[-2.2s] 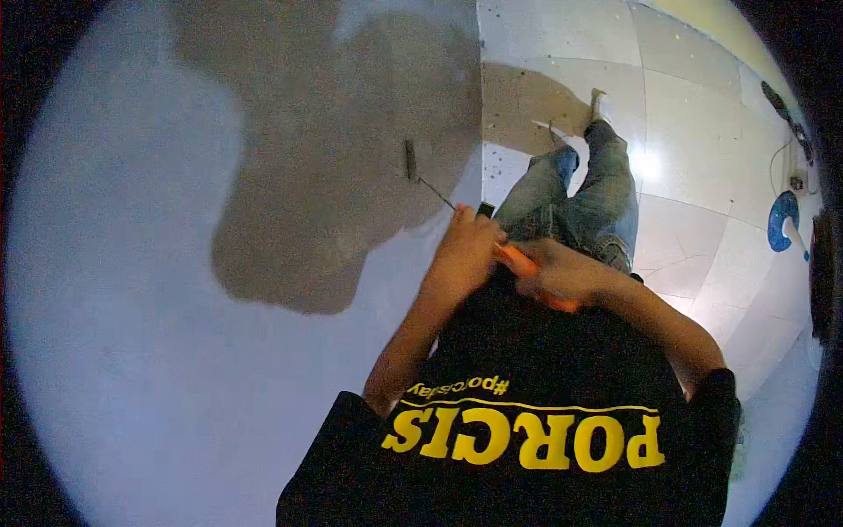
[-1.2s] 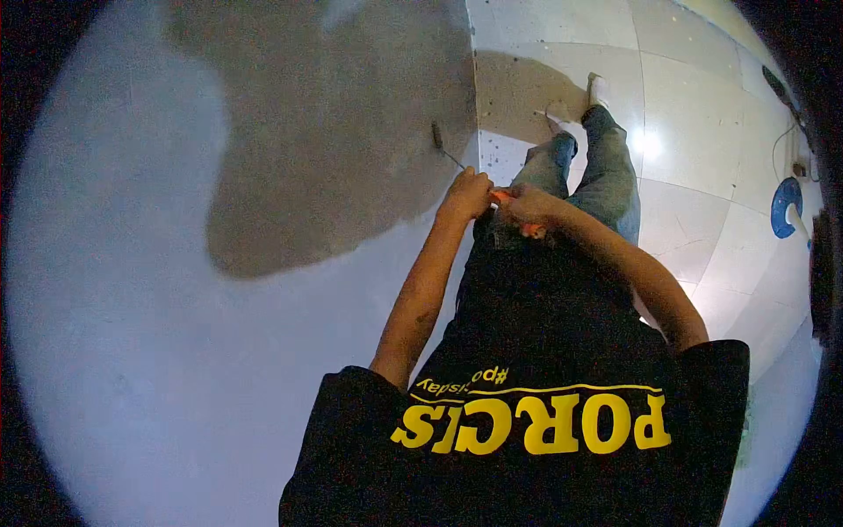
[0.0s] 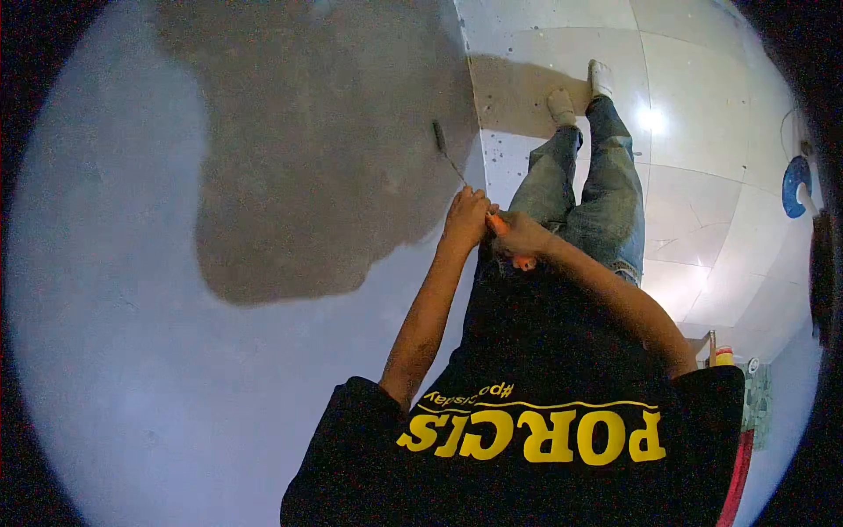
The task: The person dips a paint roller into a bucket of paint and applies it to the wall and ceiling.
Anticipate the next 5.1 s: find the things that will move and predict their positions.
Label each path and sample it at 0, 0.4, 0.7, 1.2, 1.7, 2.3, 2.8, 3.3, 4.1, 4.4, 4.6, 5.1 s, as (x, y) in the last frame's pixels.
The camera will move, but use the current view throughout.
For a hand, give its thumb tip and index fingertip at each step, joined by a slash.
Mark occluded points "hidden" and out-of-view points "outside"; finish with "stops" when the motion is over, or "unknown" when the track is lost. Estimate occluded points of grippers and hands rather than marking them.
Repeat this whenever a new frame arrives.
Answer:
paint roller with orange handle: (470, 190) (466, 209) (479, 183) (626, 202) (748, 328) (720, 400) (690, 444) (688, 438) (694, 445) (693, 436) (692, 444) (694, 426)
left hand: (491, 210)/(484, 210) (489, 228)/(484, 224) (494, 200)/(494, 182) (541, 225)/(536, 198) (681, 236)/(678, 218) (747, 228)/(736, 217) (757, 375)/(756, 367) (777, 367)/(778, 354) (703, 442)/(699, 438) (698, 443)/(690, 441) (699, 441)/(694, 438) (693, 443)/(687, 439)
right hand: (494, 243)/(497, 234) (498, 263)/(492, 246) (503, 229)/(496, 221) (616, 246)/(614, 230) (731, 351)/(732, 340) (708, 401)/(711, 391) (693, 438)/(688, 434) (694, 436)/(691, 431) (699, 448)/(696, 441) (699, 436)/(702, 433) (698, 447)/(700, 440) (708, 428)/(704, 425)

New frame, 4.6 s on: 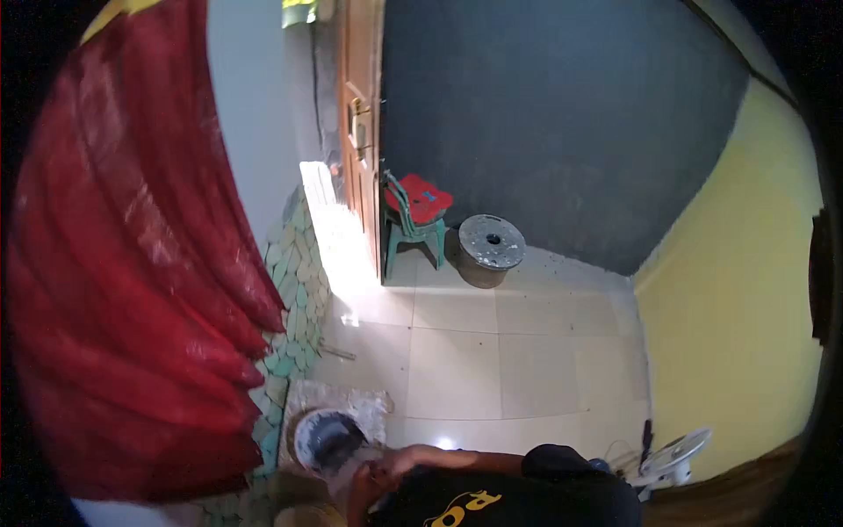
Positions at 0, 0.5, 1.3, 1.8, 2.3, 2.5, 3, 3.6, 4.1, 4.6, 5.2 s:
paint roller with orange handle: (366, 466) (357, 467) (330, 481) (326, 480) (319, 485) (320, 486) (316, 487) (309, 485) (310, 481) (320, 492) (318, 477)
left hand: (388, 479)/(376, 467) (364, 470)/(356, 453) (338, 497)/(337, 480) (336, 500)/(332, 476) (326, 508)/(321, 484) (323, 505)/(317, 483) (326, 500)/(319, 486) (328, 500)/(320, 484) (329, 498)/(319, 481) (333, 507)/(322, 483) (337, 504)/(329, 488)
right hand: (375, 487)/(381, 485) (373, 502)/(362, 495) (332, 515)/(328, 497) (326, 512)/(324, 497) (321, 518)/(315, 500) (329, 516)/(315, 498) (308, 507)/(309, 497) (308, 505)/(312, 498) (310, 504)/(312, 497) (327, 501)/(323, 495) (325, 481)/(325, 479)

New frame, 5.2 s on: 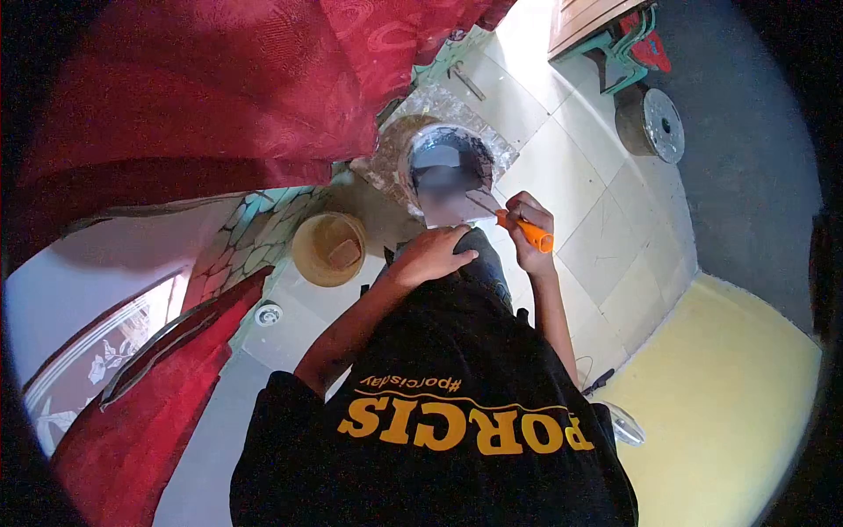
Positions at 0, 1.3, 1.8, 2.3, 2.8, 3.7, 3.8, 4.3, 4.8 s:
paint roller with orange handle: (501, 215) (615, 214) (703, 236) (739, 226) (759, 214) (756, 177) (755, 170) (752, 141) (745, 132)
left hand: (471, 255)/(465, 227) (570, 215)/(561, 215) (723, 235)/(724, 237) (754, 208)/(751, 216) (767, 204)/(765, 208) (744, 160)/(740, 163) (744, 152)/(739, 155) (742, 135)/(738, 137) (736, 132)/(733, 129)
right hand: (506, 225)/(509, 222) (686, 266)/(679, 262) (710, 309)/(708, 303) (726, 300)/(724, 290) (749, 240)/(745, 233) (754, 180)/(751, 177) (752, 172)/(749, 169) (747, 138)/(745, 137) (740, 131)/(738, 127)

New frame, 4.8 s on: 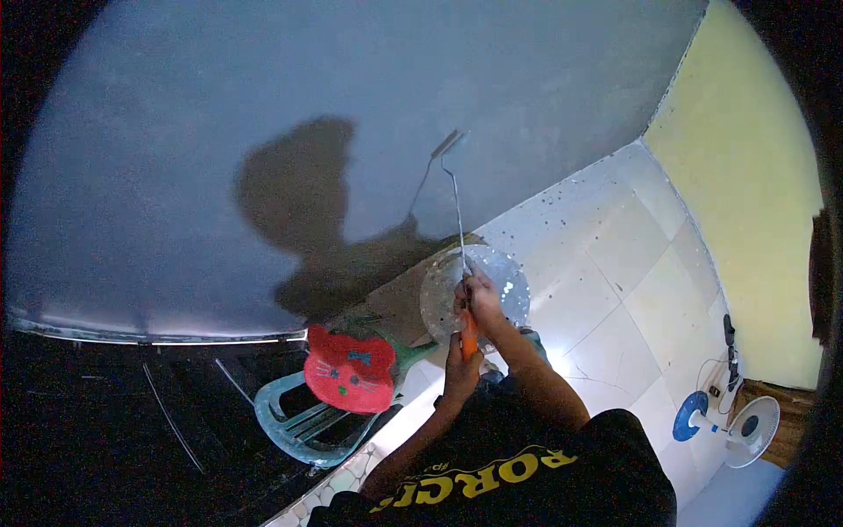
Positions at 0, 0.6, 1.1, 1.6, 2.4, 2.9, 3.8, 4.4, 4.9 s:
paint roller with orange handle: (461, 240) (498, 211) (515, 189) (523, 183) (528, 181) (532, 175) (529, 186) stops
left hand: (477, 353)/(469, 338) (537, 286)/(530, 285) (568, 258)/(548, 246) (580, 254)/(561, 245) (588, 257)/(571, 252) (596, 259)/(576, 246) (590, 267)/(570, 258) (591, 265)/(572, 259) (589, 272)/(566, 258)
right hand: (464, 278)/(455, 271) (503, 230)/(498, 229) (520, 196)/(522, 202) (526, 191)/(528, 194) (534, 191)/(527, 190) (539, 188)/(539, 189) (537, 198)/(519, 189) stops

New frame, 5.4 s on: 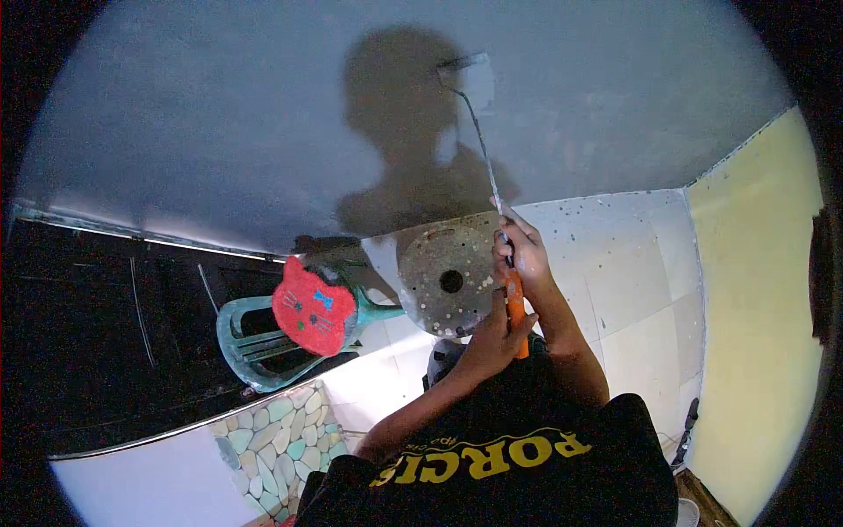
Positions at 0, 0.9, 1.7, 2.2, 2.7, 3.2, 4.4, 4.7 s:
paint roller with orange handle: (495, 195) (511, 213) (513, 201) (517, 204) (519, 208) (526, 191) (534, 196) (532, 180)
left hand: (529, 321)/(509, 288) (449, 327)/(439, 321) (440, 318)/(433, 312) (448, 314)/(440, 310) (454, 316)/(446, 311) (455, 314)/(446, 311) (459, 312)/(450, 307) (460, 312)/(452, 306)
right hand: (503, 228)/(492, 208) (516, 254)/(513, 246) (517, 243)/(512, 232) (519, 241)/(514, 232) (524, 243)/(517, 235) (529, 229)/(521, 220) (537, 231)/(529, 224) (535, 221)/(526, 213)

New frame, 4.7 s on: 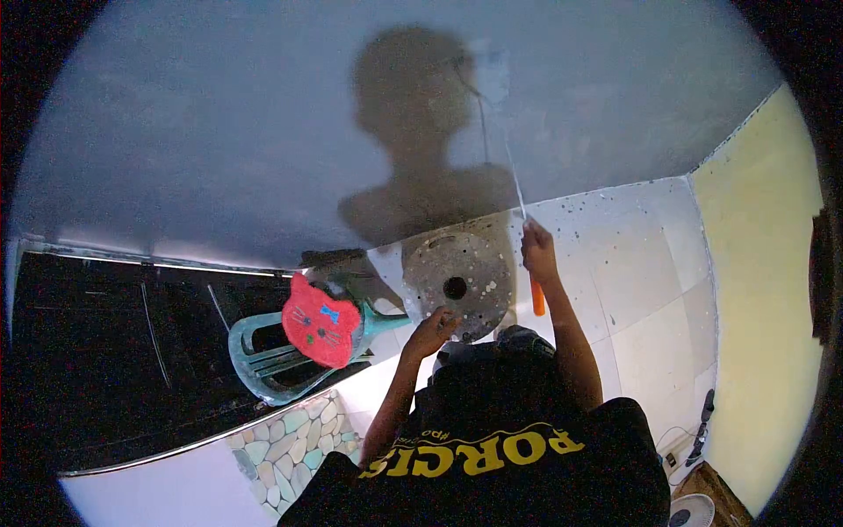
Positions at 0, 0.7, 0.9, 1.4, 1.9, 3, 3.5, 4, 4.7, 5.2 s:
paint roller with orange handle: (518, 184) (516, 210) (515, 211) (507, 220) (501, 210) (468, 187) (450, 190) (451, 197) (451, 196) (456, 191)
left hand: (456, 321)/(449, 315) (458, 320)/(451, 315) (459, 321)/(449, 316) (460, 323)/(455, 315) (530, 335)/(526, 305) (504, 298)/(502, 309) (485, 310)/(483, 314) (481, 301)/(476, 306) (481, 305)/(477, 308) (490, 299)/(489, 306)
right hand: (522, 227)/(515, 219) (521, 245)/(516, 235) (519, 247)/(514, 237) (515, 252)/(511, 240) (504, 252)/(498, 242) (463, 214)/(457, 207) (447, 230)/(449, 216) (448, 228)/(448, 221) (448, 225)/(446, 217) (451, 217)/(444, 208)

